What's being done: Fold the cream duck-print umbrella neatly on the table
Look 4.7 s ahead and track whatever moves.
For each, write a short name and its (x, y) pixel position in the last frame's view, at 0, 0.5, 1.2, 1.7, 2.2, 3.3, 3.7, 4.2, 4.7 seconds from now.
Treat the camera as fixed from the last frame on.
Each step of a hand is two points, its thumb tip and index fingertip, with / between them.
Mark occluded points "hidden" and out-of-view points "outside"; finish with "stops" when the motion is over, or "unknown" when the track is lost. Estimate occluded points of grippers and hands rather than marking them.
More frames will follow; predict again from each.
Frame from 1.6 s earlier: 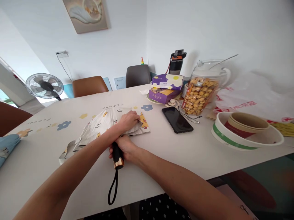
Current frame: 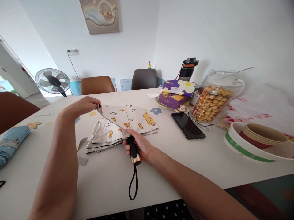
cream duck-print umbrella: (125, 126) (125, 126) (127, 126) (126, 126) (131, 127) (133, 131) (128, 128) (126, 127) (124, 127)
left hand: (96, 109)/(101, 111) (94, 109)/(97, 110) (115, 110)/(117, 115) (108, 112)/(108, 111) (143, 112)/(146, 111) (136, 106)/(140, 102) (105, 114)/(107, 109) (101, 124)/(100, 121) (94, 124)/(97, 121)
right hand: (126, 129)/(125, 136) (125, 130)/(128, 136) (124, 132)/(126, 137) (125, 134)/(125, 137) (124, 135)/(125, 137) (122, 139)/(124, 140) (123, 137)/(124, 138) (123, 134)/(125, 137) (126, 130)/(127, 135)

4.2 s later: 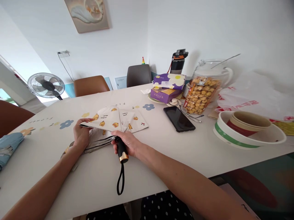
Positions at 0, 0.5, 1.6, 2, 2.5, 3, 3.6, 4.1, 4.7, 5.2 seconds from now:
cream duck-print umbrella: (117, 125) (115, 125) (117, 125) (118, 126) (116, 126) (117, 125) (120, 125) (119, 125) (111, 128) (107, 127)
left hand: (92, 125)/(91, 121) (84, 125)/(86, 122) (107, 116)/(107, 111) (107, 119)/(106, 115) (107, 120)/(106, 114) (107, 120)/(107, 116) (142, 119)/(146, 118) (140, 118)/(142, 120) (105, 98)/(108, 94) (89, 114)/(87, 110)

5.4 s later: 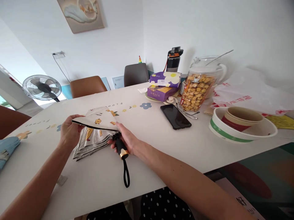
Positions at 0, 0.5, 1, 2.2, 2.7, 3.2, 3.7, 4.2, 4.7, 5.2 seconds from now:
cream duck-print umbrella: (104, 126) (102, 129) (102, 131) (104, 129) (102, 127) (112, 115) (111, 122) (109, 125) (114, 118) (108, 118)
left hand: (83, 120)/(81, 117) (77, 127)/(77, 127) (93, 120)/(94, 113) (111, 145)/(106, 121) (106, 137)/(113, 125) (110, 134)/(102, 116) (105, 115)/(109, 116) (103, 115)/(105, 116) (98, 118)/(102, 121) (86, 120)/(84, 124)
right hand: (115, 124)/(111, 134) (110, 131)/(113, 135) (108, 137)/(111, 139) (109, 132)/(113, 138) (109, 130)/(110, 138) (112, 130)/(115, 132) (106, 139)/(112, 142) (99, 142)/(104, 144) (112, 125)/(108, 131) (114, 120)/(106, 132)

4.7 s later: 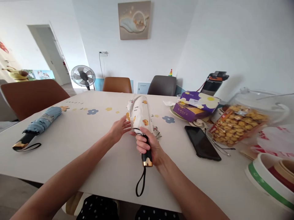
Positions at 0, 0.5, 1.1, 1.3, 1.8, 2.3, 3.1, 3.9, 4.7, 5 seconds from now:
cream duck-print umbrella: (142, 121) (137, 120) (134, 119) (131, 122) (134, 122) (136, 123) (134, 124) (134, 126) (125, 134) (136, 134)
left hand: (127, 116)/(128, 120) (117, 114)/(115, 117) (132, 124)/(134, 123) (134, 125)/(133, 128) (134, 124)/(135, 125) (115, 110)/(124, 116) unknown
right hand: (140, 127)/(135, 131) (143, 124)/(133, 132) (139, 125)/(132, 134) (137, 126)/(128, 138) (134, 130)/(133, 137) (134, 129)/(136, 136) (134, 130)/(137, 138) (129, 136)/(133, 143) (123, 143)/(126, 151) (127, 137)/(128, 142)

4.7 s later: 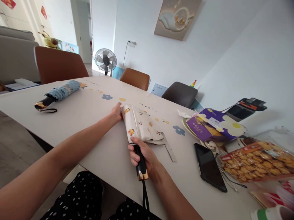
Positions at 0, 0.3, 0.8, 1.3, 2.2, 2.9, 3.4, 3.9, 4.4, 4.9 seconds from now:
cream duck-print umbrella: (137, 130) (146, 133) (150, 130) (152, 129) (149, 127) (147, 126) (152, 127) (149, 127) (153, 133) (149, 131)
right hand: (132, 137)/(132, 145) (137, 133)/(136, 138) (143, 132)/(144, 136) (142, 131)/(142, 134) (145, 131)/(145, 136) (141, 135)/(143, 141) (141, 135)/(143, 142) (137, 135)/(133, 141) (141, 131)/(142, 135) (140, 137)/(142, 135)

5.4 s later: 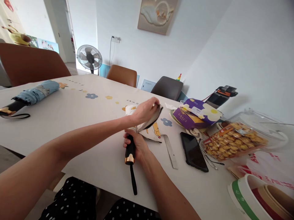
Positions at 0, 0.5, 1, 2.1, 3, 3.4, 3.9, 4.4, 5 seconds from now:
cream duck-print umbrella: (137, 126) (133, 121) (134, 119) (134, 124) (136, 118) (138, 117) (140, 119) (135, 118) (139, 125)
left hand: (154, 106)/(158, 105) (114, 103)/(116, 101) (107, 100)/(109, 99) (128, 104)/(130, 105) (125, 102)/(121, 108) (122, 103)/(122, 105) (141, 108)/(139, 107) (136, 104)/(139, 108) (139, 113)/(136, 108)
right hand: (125, 130)/(128, 132) (128, 126)/(129, 130) (133, 121)/(130, 132) (126, 131)/(129, 136) (134, 122)/(135, 131) (132, 125)/(134, 134) (130, 127)/(133, 132) (124, 128)/(124, 134) (129, 127)/(130, 131)

